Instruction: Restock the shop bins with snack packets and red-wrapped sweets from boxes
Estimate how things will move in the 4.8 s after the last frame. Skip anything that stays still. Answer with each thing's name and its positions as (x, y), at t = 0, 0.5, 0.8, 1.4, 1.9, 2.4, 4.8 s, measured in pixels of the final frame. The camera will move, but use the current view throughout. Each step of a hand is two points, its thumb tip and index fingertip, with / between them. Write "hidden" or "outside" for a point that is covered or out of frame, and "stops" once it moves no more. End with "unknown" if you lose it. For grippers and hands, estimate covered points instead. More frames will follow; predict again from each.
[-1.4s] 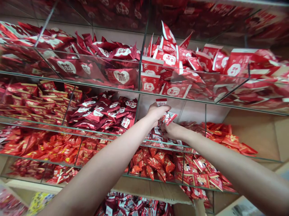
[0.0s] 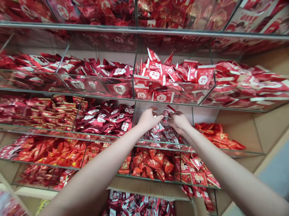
red and white snack packet: (168, 114) (141, 130) (141, 129) (140, 126) stops
red and white snack packet: (157, 128) (122, 145) stops
left hand: (164, 116)/(161, 113) (126, 132)/(127, 134) (126, 134)/(128, 135) (127, 135)/(129, 136) stops
right hand: (169, 112)/(167, 112) (142, 127)/(140, 128) (142, 126)/(141, 126) (155, 121)/(154, 121) (160, 141)/(162, 136) (156, 138)/(160, 135) unknown

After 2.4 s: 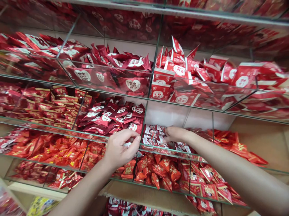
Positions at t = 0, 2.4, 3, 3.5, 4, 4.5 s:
red and white snack packet: (135, 153) (134, 152) (136, 149) (136, 152) (176, 138) (170, 122)
left hand: (138, 139)/(139, 140) (139, 139)/(140, 140) (140, 137)/(141, 137) (140, 135)/(139, 137) (183, 117)/(177, 126) (174, 108)/(172, 113)

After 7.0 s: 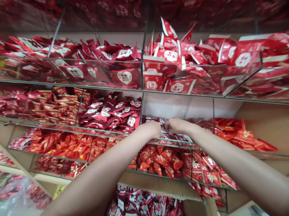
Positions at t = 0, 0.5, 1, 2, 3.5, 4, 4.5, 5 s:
red and white snack packet: hidden hidden hidden hidden hidden (164, 135) (171, 114) (168, 116)
left hand: (159, 134)/(157, 131) (160, 130)/(160, 127) (160, 135)/(159, 130) (167, 115)/(166, 108) (160, 129)/(160, 124) (163, 129)/(161, 126) (164, 109)/(168, 115) (168, 113)/(163, 109)
right hand: (172, 135)/(167, 131) (174, 136)/(176, 136) (167, 143)/(167, 138) (172, 122)/(172, 123) (159, 138)/(157, 140) (168, 143)/(163, 140) (176, 117)/(174, 114) (175, 111)/(167, 118)

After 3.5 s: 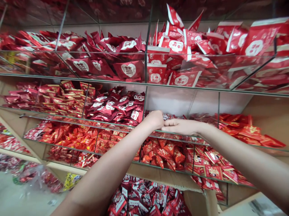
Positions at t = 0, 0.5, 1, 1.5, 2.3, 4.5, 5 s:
red and white snack packet: hidden (166, 128) (173, 107) (171, 109) (173, 107) hidden hidden
left hand: (162, 122)/(163, 118) (165, 122)/(163, 120) (167, 102)/(171, 109) (171, 106)/(166, 103) (172, 110)/(165, 100) (167, 127)/(171, 121) (157, 124)/(162, 120)
right hand: (161, 130)/(159, 133) (170, 135)/(165, 132) (179, 110)/(177, 107) (178, 104)/(170, 111) (185, 107)/(182, 98) (178, 120)/(177, 116) (169, 119)/(169, 118)

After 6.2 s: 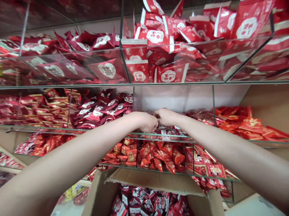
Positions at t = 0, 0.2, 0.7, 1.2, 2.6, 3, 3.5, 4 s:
red and white snack packet: hidden (155, 127) (155, 102) (160, 111) hidden hidden hidden hidden
left hand: (146, 132)/(153, 135) (146, 133)/(153, 131) (161, 104)/(152, 95) (153, 106)/(152, 98) (122, 142)/(126, 139) (122, 142)/(127, 139) (123, 140)/(127, 139) (124, 140)/(128, 139)
right hand: (156, 121)/(154, 121) (157, 120)/(156, 122) (159, 94)/(160, 100) (160, 103)/(161, 109) (148, 124)/(144, 123) (145, 121)/(145, 119) (171, 135)/(172, 131) (171, 127)/(168, 126)

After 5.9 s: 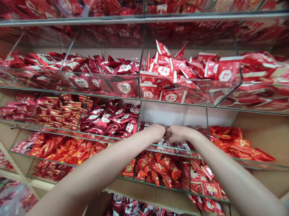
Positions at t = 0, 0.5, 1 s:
left hand: (159, 141)/(162, 139) (155, 133)/(157, 131) (154, 140)/(156, 131)
right hand: (168, 142)/(169, 141) (174, 131)/(170, 131) (168, 135)/(161, 133)

